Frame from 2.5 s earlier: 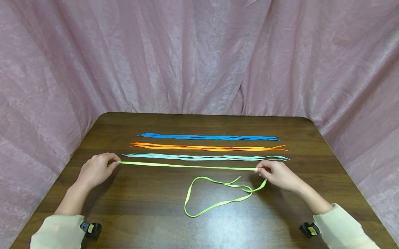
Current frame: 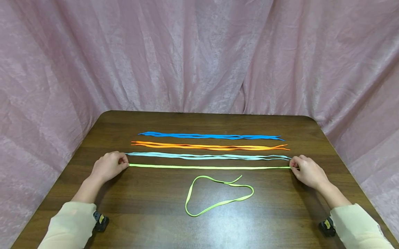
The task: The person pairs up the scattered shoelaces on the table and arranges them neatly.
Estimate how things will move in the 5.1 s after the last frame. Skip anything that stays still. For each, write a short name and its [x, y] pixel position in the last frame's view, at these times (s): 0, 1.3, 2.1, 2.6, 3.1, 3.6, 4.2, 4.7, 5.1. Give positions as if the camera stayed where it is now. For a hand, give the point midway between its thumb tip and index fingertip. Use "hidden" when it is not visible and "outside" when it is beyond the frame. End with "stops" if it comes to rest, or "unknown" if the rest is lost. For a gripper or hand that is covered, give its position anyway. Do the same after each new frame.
neon green shoelace: [196, 215] [196, 215] [196, 215] [197, 215] [197, 215] [206, 215] [208, 215] stops
left hand: [125, 164] [138, 158] [163, 161] [181, 166] [203, 169] [221, 175] [231, 182] [230, 176] [228, 174]
right hand: [290, 167] [274, 167] [240, 184] [234, 185] [239, 181] [254, 175] [260, 177] stops

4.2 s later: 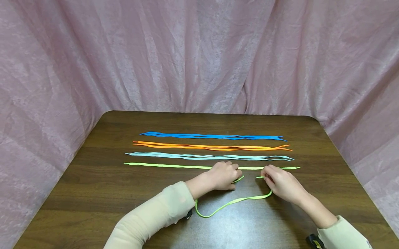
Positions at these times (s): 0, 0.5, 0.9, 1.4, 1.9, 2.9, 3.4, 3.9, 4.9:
neon green shoelace: [209, 216] [210, 216] [210, 216] [215, 213] [220, 207] [216, 167] [215, 165] [214, 168] [213, 169]
left hand: [232, 182] [232, 176] [229, 175] [211, 168] [182, 162] [142, 161] [137, 161] [134, 164] [130, 165]
right hand: [261, 177] [261, 177] [262, 175] [268, 173] [278, 170] [292, 168] stops

